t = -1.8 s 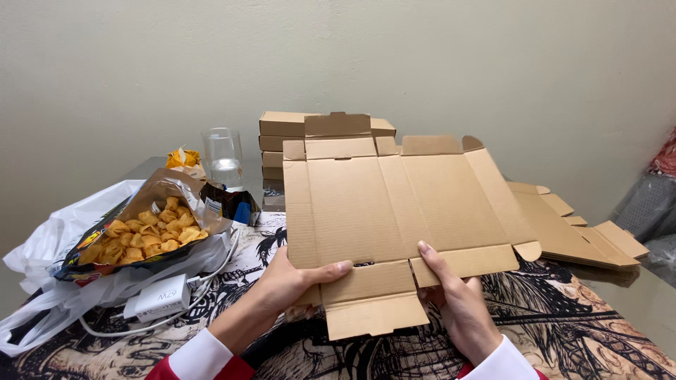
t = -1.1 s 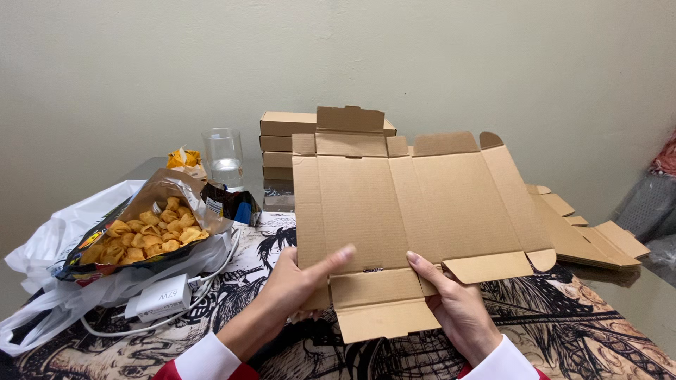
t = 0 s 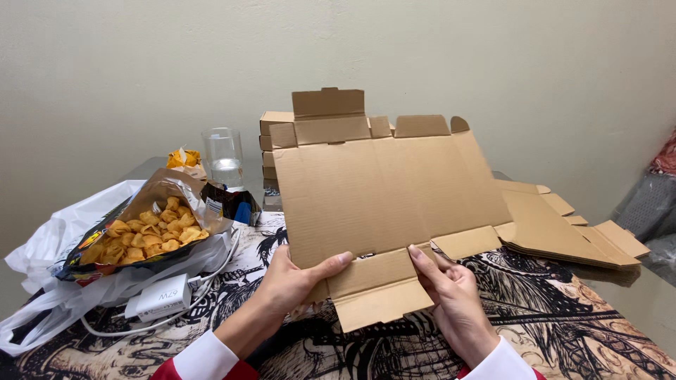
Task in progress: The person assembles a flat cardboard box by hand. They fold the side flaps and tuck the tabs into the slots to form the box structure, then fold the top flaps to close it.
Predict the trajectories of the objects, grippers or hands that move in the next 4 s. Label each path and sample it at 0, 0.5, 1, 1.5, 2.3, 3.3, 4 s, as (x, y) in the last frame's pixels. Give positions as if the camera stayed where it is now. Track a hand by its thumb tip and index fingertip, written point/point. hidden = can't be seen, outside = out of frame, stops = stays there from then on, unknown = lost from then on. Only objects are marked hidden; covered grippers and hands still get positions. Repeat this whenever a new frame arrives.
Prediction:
flat die-cut cardboard box blank: (389, 198) (399, 205) (386, 185) (378, 185) (389, 180) (347, 169) (355, 167)
left hand: (349, 259)/(344, 245) (363, 283)/(350, 262) (355, 270)/(346, 238) (366, 295)/(356, 256) (366, 296)/(358, 250) (364, 289)/(357, 260) (339, 244)/(319, 266)
right hand: (414, 256)/(410, 249) (412, 257)/(416, 255) (395, 273)/(392, 269) (403, 265)/(398, 271) (394, 275)/(395, 280) (401, 264)/(399, 263) (429, 248)/(428, 252)

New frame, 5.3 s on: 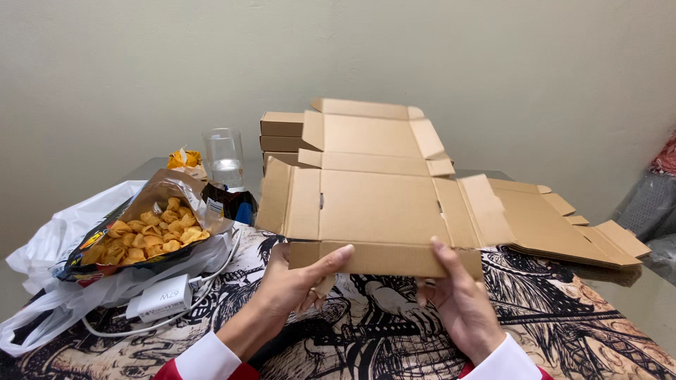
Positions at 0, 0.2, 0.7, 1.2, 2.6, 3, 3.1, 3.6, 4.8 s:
flat die-cut cardboard box blank: (378, 182) (383, 185) (375, 190) (354, 217) (420, 90) (399, 83) (400, 81) (394, 105) (349, 221)
crumpled beige paper napkin: (309, 300) (304, 294) (289, 277) hidden hidden hidden hidden hidden (278, 278)
left hand: (349, 254)/(311, 247) (355, 254)/(322, 261) (263, 202)/(310, 243) (339, 252)/(329, 236) (430, 298)/(422, 340) unknown
right hand: (435, 247)/(428, 246) (421, 255)/(411, 256) (443, 253)/(447, 260) (433, 249)/(431, 244) (411, 136)/(415, 146) (374, 122)/(375, 141) (372, 124)/(368, 141) (386, 146)/(401, 174) (421, 247)/(416, 242)

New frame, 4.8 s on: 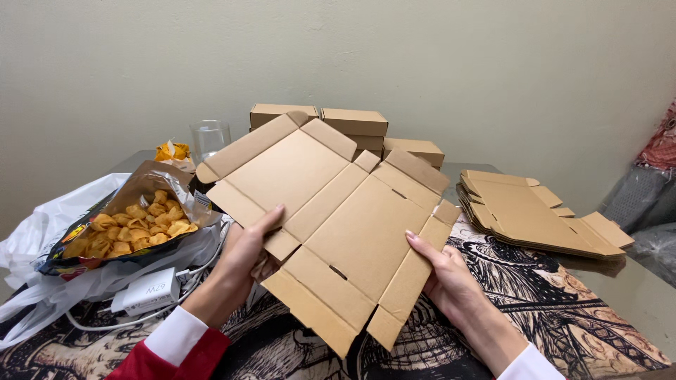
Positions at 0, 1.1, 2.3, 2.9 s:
flat die-cut cardboard box blank: (336, 211) (347, 219) (336, 210) (370, 185)
crumpled beige paper napkin: (264, 268) (237, 247) hidden (283, 273)
left hand: (285, 206)/(277, 233) (229, 198)/(232, 218) (305, 230)/(297, 213) (258, 193)/(309, 247)
right hand: (408, 237)/(404, 233) (436, 229)/(423, 233) (426, 229)/(424, 231) (434, 226)/(439, 220)

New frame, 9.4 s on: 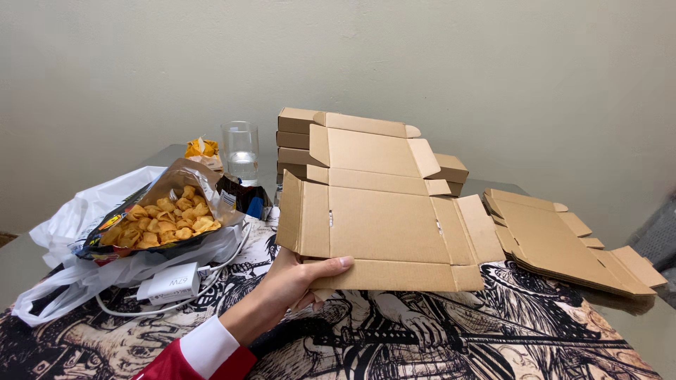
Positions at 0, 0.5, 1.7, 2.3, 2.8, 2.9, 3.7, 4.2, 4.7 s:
flat die-cut cardboard box blank: (380, 195) (382, 194) (378, 186) (383, 177) (385, 183) (386, 184) (423, 189) (361, 224) (361, 219)
crumpled beige paper napkin: hidden hidden hidden hidden hidden hidden (308, 269) (308, 295) hidden
left hand: (351, 263)/(343, 246) (349, 262)/(343, 239) (353, 259)/(348, 256) (348, 258)/(336, 274) (348, 259)/(336, 279) (351, 262)/(347, 262) (295, 202)/(350, 214) (343, 252)/(348, 262) (339, 236)/(331, 259)

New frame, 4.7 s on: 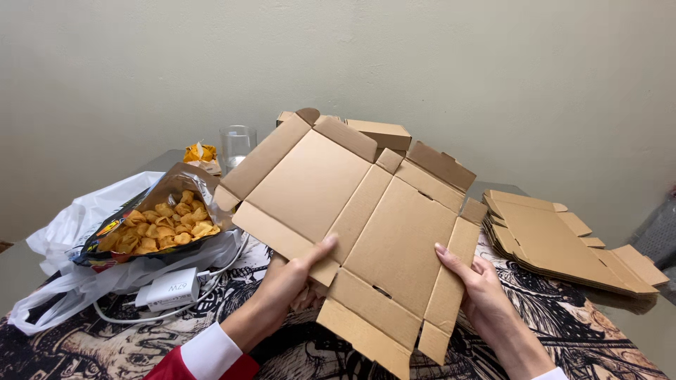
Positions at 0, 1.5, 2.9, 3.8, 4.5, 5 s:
flat die-cut cardboard box blank: (359, 222) (381, 232) (378, 233) (364, 229) (360, 223) (360, 218)
crumpled beige paper napkin: hidden (273, 271) (308, 284) hidden hidden hidden
left hand: (336, 239)/(329, 263) (260, 218)/(271, 233) (326, 241)/(338, 254) (346, 258)/(340, 237) (342, 252)/(334, 236) (339, 252)/(335, 237)
right hand: (440, 252)/(432, 246) (468, 252)/(461, 242) (468, 254)/(460, 243) (446, 252)/(441, 250) (421, 284)/(420, 276) (419, 290)/(416, 274)

